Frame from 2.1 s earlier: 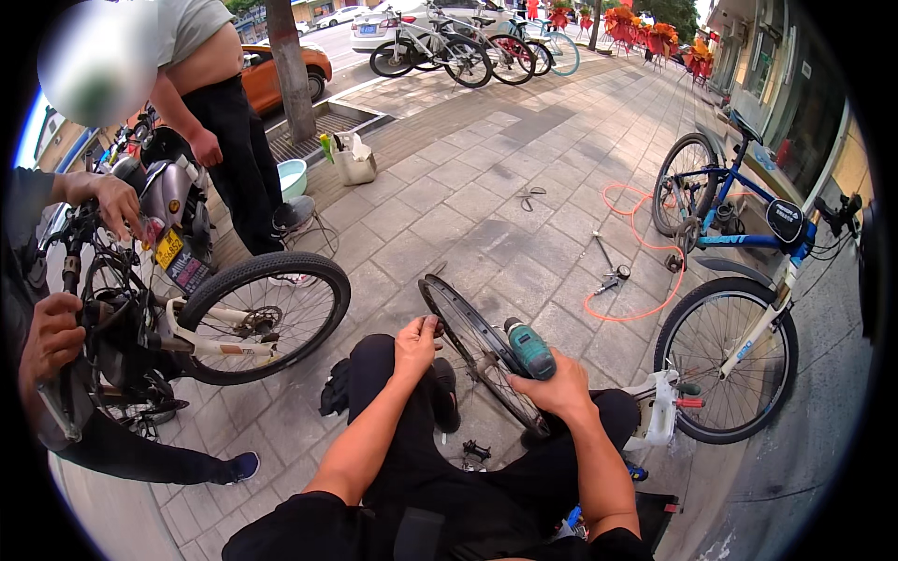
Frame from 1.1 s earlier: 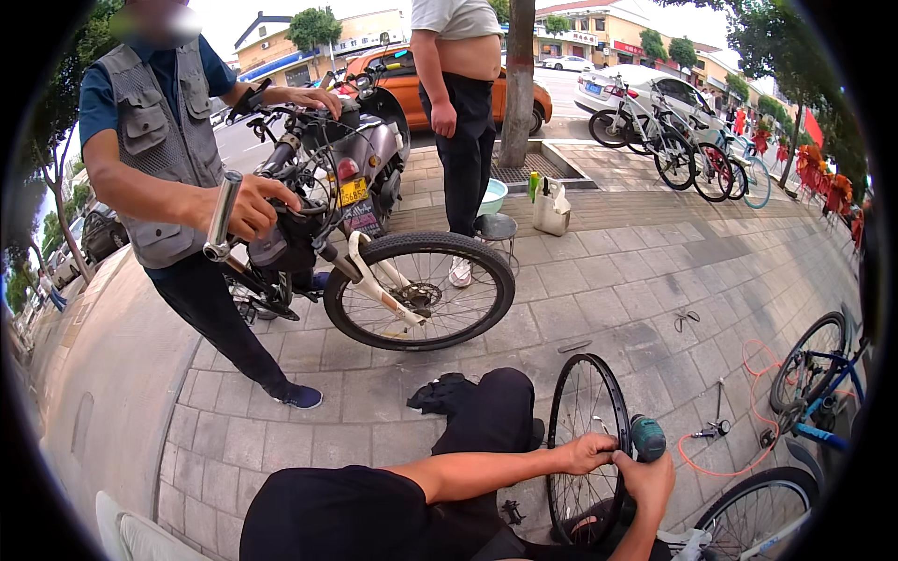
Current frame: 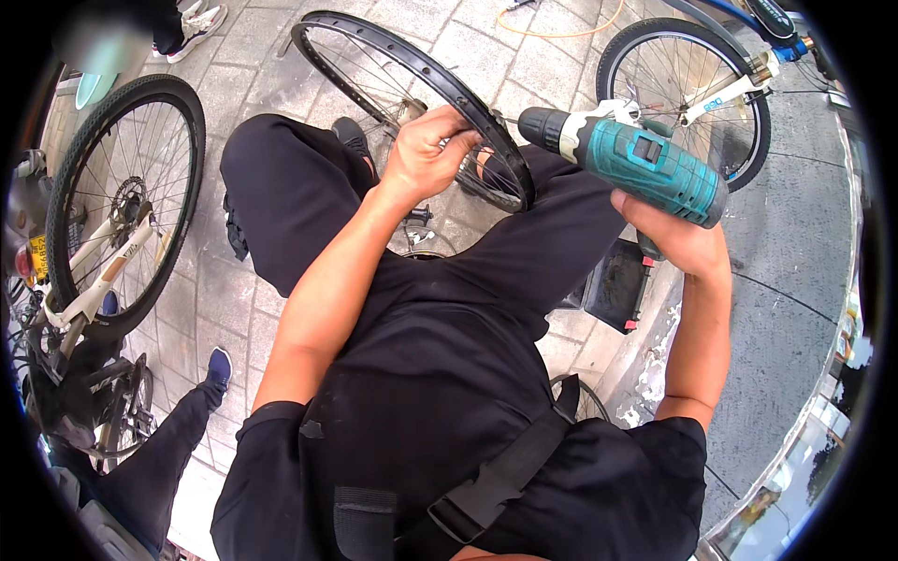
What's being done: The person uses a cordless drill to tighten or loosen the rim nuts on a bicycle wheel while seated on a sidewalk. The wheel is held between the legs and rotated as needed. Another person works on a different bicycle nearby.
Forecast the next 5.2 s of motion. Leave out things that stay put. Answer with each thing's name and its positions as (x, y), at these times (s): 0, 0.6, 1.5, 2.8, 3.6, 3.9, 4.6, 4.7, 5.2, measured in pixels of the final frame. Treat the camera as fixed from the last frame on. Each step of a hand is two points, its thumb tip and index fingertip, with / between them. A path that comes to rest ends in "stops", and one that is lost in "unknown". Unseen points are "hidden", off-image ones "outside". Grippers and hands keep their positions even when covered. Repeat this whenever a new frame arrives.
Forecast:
teal cordless drill: (634, 160) (612, 161) (630, 177) (630, 171) (608, 189) (615, 172) (626, 139) stops
black tireless spoked bicycle wheel: (414, 112) (432, 119) (441, 116) (448, 107) stops
left hand: (472, 137)/(478, 131) (469, 125)/(471, 118) (489, 134)/(487, 135) (494, 129)/(497, 124) (484, 124)/(485, 121) (482, 124)/(483, 119) (490, 127)/(496, 125) (492, 128)/(494, 130) (498, 129)/(495, 130)
right hand: (622, 199)/(623, 171) (604, 197)/(597, 169) (605, 209)/(599, 216) (609, 204)/(610, 192) (604, 228)/(603, 196) (604, 213)/(600, 184) (615, 183)/(601, 168) (617, 181)/(603, 171) (623, 184)/(604, 166)

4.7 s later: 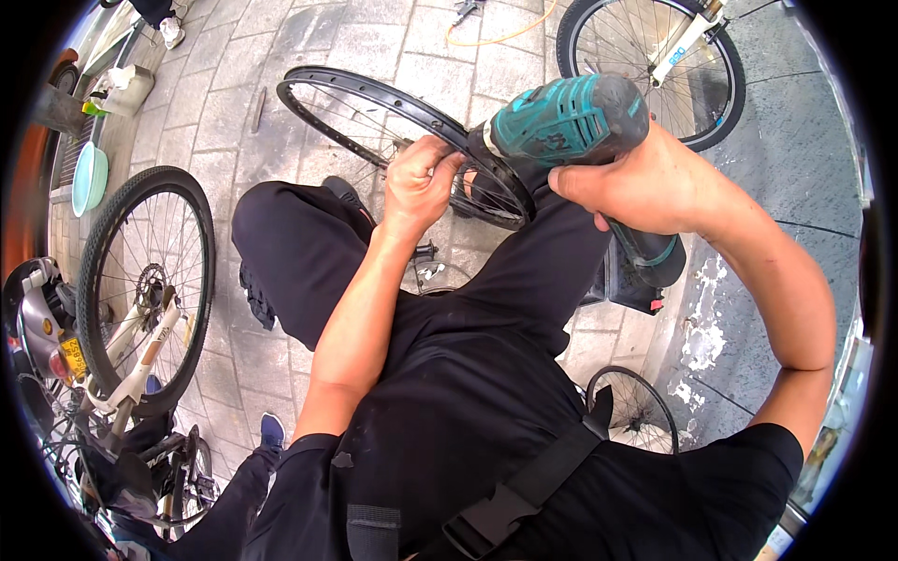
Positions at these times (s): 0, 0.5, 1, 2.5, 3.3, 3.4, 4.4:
teal cordless drill: (567, 126) (562, 131) (543, 124) (546, 113) (516, 97) (515, 95) (477, 56)
black tireless spoked bicycle wheel: (407, 146) (404, 145) (394, 155) (400, 149) (383, 146) (385, 143) (379, 151)
left hand: (455, 157)/(456, 158) (461, 156)/(458, 158) (463, 154)/(453, 154) (475, 145)/(465, 140) (431, 124)/(427, 119) (421, 116)/(417, 113) (407, 137)/(407, 138)
right hand: (568, 181)/(556, 174) (573, 183)/(553, 170) (561, 171)/(542, 154) (573, 156)/(526, 141) (563, 149)/(546, 136) (554, 143)/(540, 130) (487, 108)/(481, 97)

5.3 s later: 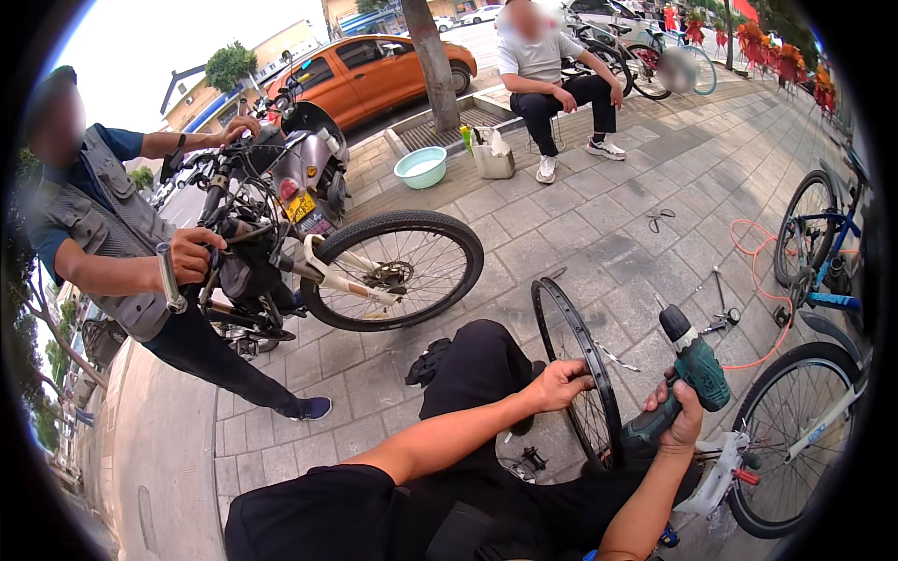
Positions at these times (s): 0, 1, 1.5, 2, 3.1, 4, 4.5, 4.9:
teal cordless drill: (696, 370) (684, 348) (674, 351) (663, 354) (656, 353) (676, 373) (669, 396) (667, 388)
right hand: (681, 383)/(670, 372) (675, 364)/(661, 362) (668, 367)/(650, 361) (657, 370)/(638, 365) (651, 371)/(633, 369) (656, 395)/(652, 381) (652, 423)/(655, 417) (653, 420)/(656, 411)

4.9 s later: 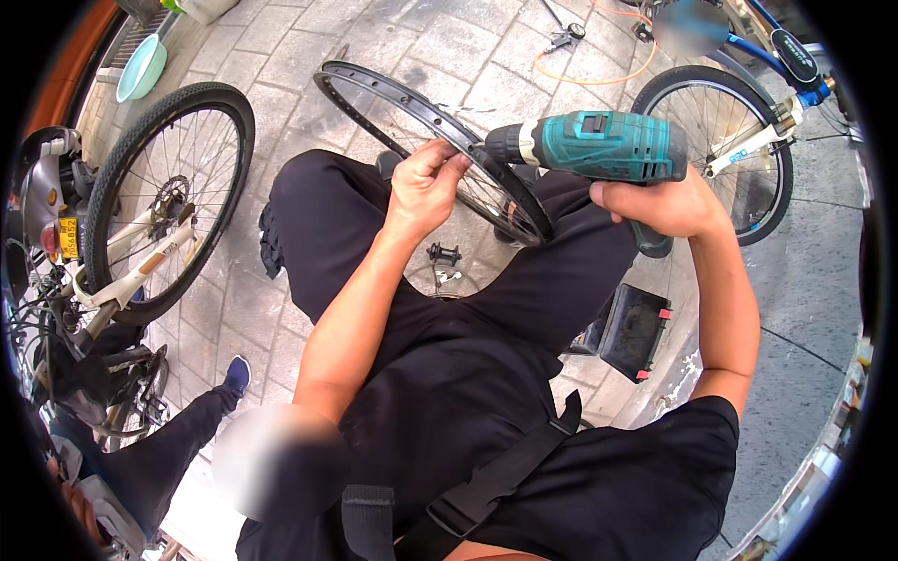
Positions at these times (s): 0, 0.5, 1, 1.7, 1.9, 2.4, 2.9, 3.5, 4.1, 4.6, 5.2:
teal cordless drill: (600, 147) (595, 139) (562, 97) (593, 124) (596, 119) (567, 106) (579, 126) (584, 131) (592, 127) (589, 133) (589, 117)
left hand: (465, 159)/(465, 158) (468, 159)/(468, 162) (472, 164)/(470, 161) (469, 162)/(470, 162) (469, 162)/(470, 163) (472, 164)/(469, 165) (482, 165)/(480, 163) (486, 166)/(484, 166) (486, 168)/(484, 167) (483, 168)/(480, 164) (409, 129)/(402, 118)
right hand: (602, 195)/(596, 180) (623, 168)/(615, 133) (599, 141)/(573, 118) (612, 163)/(599, 146) (615, 162)/(605, 154) (595, 153)/(572, 126) (606, 164)/(579, 137) (614, 170)/(587, 140) (618, 169)/(599, 140) (610, 177)/(607, 151) (618, 159)/(604, 135)

